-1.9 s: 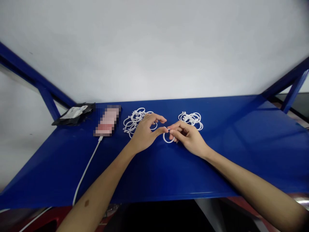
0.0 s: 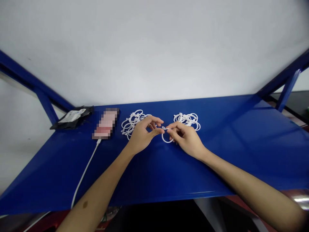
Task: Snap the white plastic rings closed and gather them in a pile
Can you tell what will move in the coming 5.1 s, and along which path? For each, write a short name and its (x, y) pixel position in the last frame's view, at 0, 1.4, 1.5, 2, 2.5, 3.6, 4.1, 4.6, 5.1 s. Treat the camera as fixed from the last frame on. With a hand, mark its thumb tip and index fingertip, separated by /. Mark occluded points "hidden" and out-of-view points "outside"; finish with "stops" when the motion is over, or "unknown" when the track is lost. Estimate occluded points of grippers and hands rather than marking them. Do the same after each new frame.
white plastic ring: hidden (171, 129) (170, 130) (167, 130) (169, 129) (179, 119) hidden hidden hidden
white plastic ring: hidden hidden hidden hidden hidden hidden (163, 123) (168, 125) (175, 118)
left hand: (166, 129)/(163, 123) (168, 131)/(168, 128) (165, 127)/(164, 123) (165, 127)/(165, 125) (165, 127)/(165, 127) (153, 123)/(150, 120) (164, 129)/(164, 128) (165, 130)/(166, 129) (163, 132)/(154, 130)
right hand: (167, 130)/(166, 130) (173, 124)/(170, 123) (172, 124)/(170, 123) (169, 129)/(169, 129) (168, 132)/(168, 129) (180, 118)/(176, 116) (172, 123)/(169, 118) (173, 122)/(173, 120) (179, 116)/(180, 113)

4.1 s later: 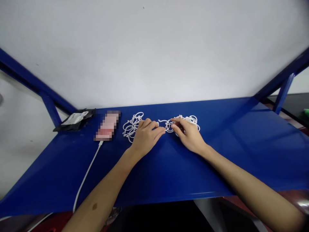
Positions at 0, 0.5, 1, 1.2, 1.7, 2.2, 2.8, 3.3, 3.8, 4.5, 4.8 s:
white plastic ring: (164, 125) (168, 127) (175, 120) (174, 122) (169, 133) (168, 138) hidden hidden hidden hidden hidden
white plastic ring: hidden hidden (158, 130) (151, 127) (150, 130) (150, 130) (160, 130) (172, 129) (170, 137) (179, 121) hidden
left hand: (164, 131)/(164, 130) (165, 132)/(166, 131) (164, 134)/(155, 132) (157, 131)/(149, 129) (166, 127)/(161, 130) (164, 130)/(158, 131) (163, 131)/(161, 135) (160, 126)/(161, 122) (168, 130)/(166, 129) (146, 121)/(143, 117) (141, 120)/(141, 119)
right hand: (173, 125)/(170, 120) (173, 124)/(173, 122) (179, 118)/(180, 115) (178, 119)/(177, 117) (171, 128)/(169, 127) (170, 133)/(169, 135) (171, 131)/(170, 124) (174, 126)/(171, 121) (169, 132)/(165, 132) (179, 122)/(174, 117) (183, 118)/(182, 111)

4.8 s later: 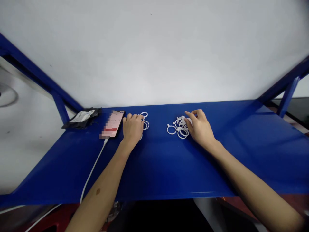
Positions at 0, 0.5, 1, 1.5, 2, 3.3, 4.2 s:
white plastic ring: (144, 125) (168, 137) (172, 137) (174, 146) (172, 136) (172, 139) (182, 122)
left hand: (144, 120)/(144, 119) (169, 130)/(166, 129) (171, 133)/(169, 125) (173, 133)/(168, 132) (170, 132)/(168, 128) (169, 131)/(167, 134) (145, 123)/(142, 121)
right hand: (186, 118)/(185, 112) (171, 133)/(168, 129) (172, 130)/(172, 131) (168, 140)/(171, 144) (173, 131)/(173, 131) (172, 133)/(173, 135) (183, 121)/(179, 117)

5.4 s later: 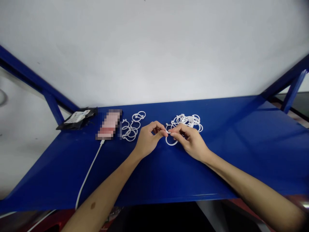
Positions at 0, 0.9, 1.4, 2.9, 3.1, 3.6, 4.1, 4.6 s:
white plastic ring: (171, 139) (178, 123) hidden hidden hidden hidden hidden hidden
white plastic ring: (136, 118) (148, 118) (169, 130) hidden hidden hidden hidden hidden
white plastic ring: (141, 114) (141, 114) (141, 114) (169, 128) (170, 128) (168, 141) (167, 144) (184, 120)
left hand: (170, 129)/(165, 134) (150, 120)/(149, 122) (167, 127)/(165, 124) (163, 128)/(168, 132) (163, 128)/(169, 127) (168, 129)/(164, 132) (166, 130)/(165, 135) (137, 119)/(135, 120)
right hand: (172, 133)/(170, 135) (177, 125)/(173, 121) (173, 132)/(169, 128) (177, 125)/(174, 117) (177, 125)/(175, 122) (171, 137)/(170, 139) (170, 139)/(168, 141) (184, 118)/(179, 115)

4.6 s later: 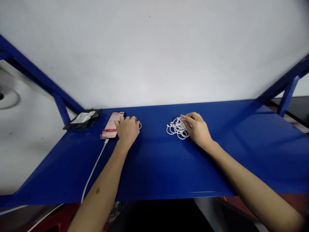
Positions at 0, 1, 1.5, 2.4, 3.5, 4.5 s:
white plastic ring: hidden (163, 125) (170, 129) hidden hidden hidden
white plastic ring: hidden (163, 131) (171, 136) hidden hidden hidden
white plastic ring: hidden hidden hidden (158, 124) (168, 148) hidden
white plastic ring: hidden hidden hidden hidden (143, 133) (160, 139)
left hand: (139, 120)/(137, 121) (158, 121)/(157, 120) (175, 141)/(171, 130) (156, 126)/(153, 126) (165, 136)/(161, 144) (153, 136)/(155, 135)
right hand: (183, 120)/(179, 117) (171, 134)/(168, 123) (176, 130)/(170, 125) (178, 126)/(175, 125) (168, 143)/(169, 146) (169, 137)/(165, 130)

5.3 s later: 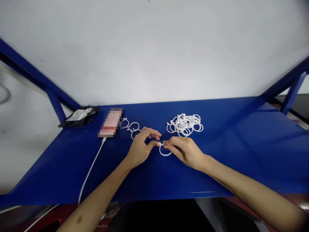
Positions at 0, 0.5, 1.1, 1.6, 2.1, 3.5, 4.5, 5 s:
white plastic ring: (165, 150) (187, 120) hidden hidden hidden hidden hidden hidden
white plastic ring: (136, 134) (136, 134) (145, 137) (167, 141) (166, 151) hidden hidden hidden
white plastic ring: (134, 126) (134, 126) (134, 126) (134, 126) (134, 126) (168, 138) (187, 118) hidden
white plastic ring: (125, 123) (125, 123) (125, 123) (125, 123) (125, 123) (125, 123) (125, 123) (153, 128)
left hand: (158, 140)/(160, 137) (136, 131)/(138, 126) (143, 132)/(143, 131) (162, 141)/(159, 135) (163, 140)/(160, 142) (165, 142)/(163, 137) (134, 126)/(128, 123) (154, 133)/(153, 134)
right hand: (166, 147)/(167, 151) (185, 116)/(183, 116) (172, 134)/(168, 129) (168, 136)/(165, 135) (167, 146)/(166, 149) (170, 134)/(169, 134) (187, 115)/(184, 114) (176, 127)/(173, 124)

